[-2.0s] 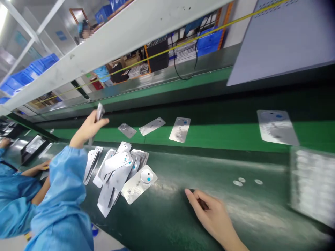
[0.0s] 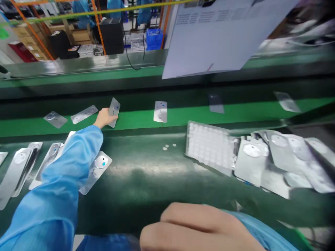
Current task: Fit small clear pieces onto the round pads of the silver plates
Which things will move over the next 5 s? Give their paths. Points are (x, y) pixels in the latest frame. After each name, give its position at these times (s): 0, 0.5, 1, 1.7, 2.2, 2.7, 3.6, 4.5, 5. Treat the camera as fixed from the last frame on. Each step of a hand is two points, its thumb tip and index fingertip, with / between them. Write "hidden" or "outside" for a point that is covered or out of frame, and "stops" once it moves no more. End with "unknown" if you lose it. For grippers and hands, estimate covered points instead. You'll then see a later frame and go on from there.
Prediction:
silver plate with round pad: hidden hidden (137, 169) (134, 174) (132, 175) (137, 173) (134, 175) (133, 174) (129, 172)
small clear round piece: (165, 149) (165, 149) (165, 149) (165, 149) (165, 149) (165, 149) (151, 165) (146, 166) (144, 167)

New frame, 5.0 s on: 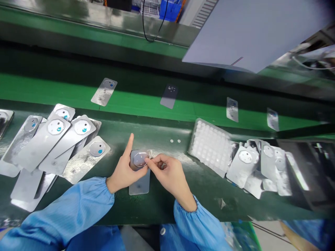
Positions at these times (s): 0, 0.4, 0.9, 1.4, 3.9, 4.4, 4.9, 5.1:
silver plate with round pad: (140, 172) (138, 173) (49, 86) stops
silver plate with round pad: (104, 92) (104, 92) hidden hidden (143, 164) (145, 171) (148, 179) (148, 186)
left hand: (148, 165)/(130, 134) (148, 151)/(143, 143) unknown
right hand: (146, 159)/(150, 167) (171, 158)/(166, 171) (179, 160)/(169, 169) (171, 165)/(158, 166) (168, 169)/(161, 161) unknown

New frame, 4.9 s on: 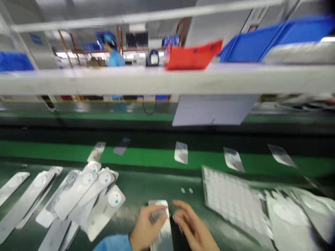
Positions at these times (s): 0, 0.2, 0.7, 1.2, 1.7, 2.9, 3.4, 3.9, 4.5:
silver plate with round pad: (161, 227) (162, 222) (160, 213) (158, 213) (158, 214) (149, 209) (130, 149) stops
silver plate with round pad: (181, 153) (181, 153) (181, 153) (181, 153) (181, 153) (181, 153) (148, 150) (122, 149) (151, 215)
left hand: (166, 214)/(165, 209) (172, 219)/(174, 212) (172, 219)/(172, 217) (173, 220)/(174, 219) (166, 217)/(169, 211) (157, 194)/(149, 184) (117, 133)/(114, 130) (114, 145)/(115, 146) (158, 200)/(155, 203)

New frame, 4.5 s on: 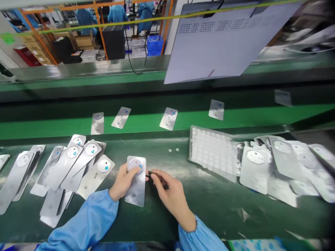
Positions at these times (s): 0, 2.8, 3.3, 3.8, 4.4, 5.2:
silver plate with round pad: (136, 181) (145, 180) (145, 180) (145, 180) (145, 180) (159, 196)
silver plate with round pad: (121, 117) (121, 117) (125, 138) (127, 153) (124, 156) (124, 156)
small clear round piece: (170, 150) (167, 159) hidden hidden (165, 180) (160, 180)
left hand: (144, 165)/(142, 167) (111, 130)/(99, 118) unknown
right hand: (151, 176)/(147, 177) (169, 167)/(166, 162) unknown

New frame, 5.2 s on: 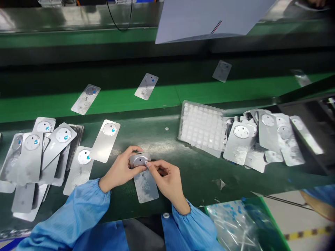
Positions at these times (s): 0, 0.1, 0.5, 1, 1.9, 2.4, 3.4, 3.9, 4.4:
silver plate with round pad: (144, 178) (145, 179) (145, 178) (144, 179) (149, 110) (146, 104) (133, 103) stops
silver plate with round pad: (86, 99) (86, 99) (86, 99) (86, 99) (39, 101) hidden (131, 176) (134, 179) (133, 175)
left hand: (147, 167)/(143, 153) (147, 168)/(143, 154) (146, 168)/(145, 152) (145, 169)/(145, 149) (86, 94)/(82, 87) unknown
right hand: (147, 164)/(146, 168) (147, 164)/(146, 168) (146, 165)/(146, 170) (144, 164)/(149, 169) (152, 101)/(155, 108) (151, 88)/(154, 98) (138, 163)/(128, 155) (137, 164)/(132, 166) (255, 207)/(261, 210)

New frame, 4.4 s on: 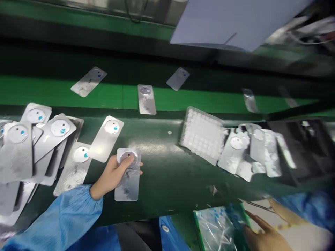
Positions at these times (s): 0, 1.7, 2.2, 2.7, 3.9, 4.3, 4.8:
silver plate with round pad: (128, 174) (272, 172) stops
silver plate with round pad: (89, 82) hidden (148, 177) (140, 179) (136, 180) (141, 178) (140, 174)
right hand: (242, 213)/(246, 216) (261, 179)/(253, 171) (147, 176)/(142, 173) (150, 171)/(144, 164) (224, 195)/(223, 195) (188, 162)/(181, 157) (148, 215)/(148, 194)

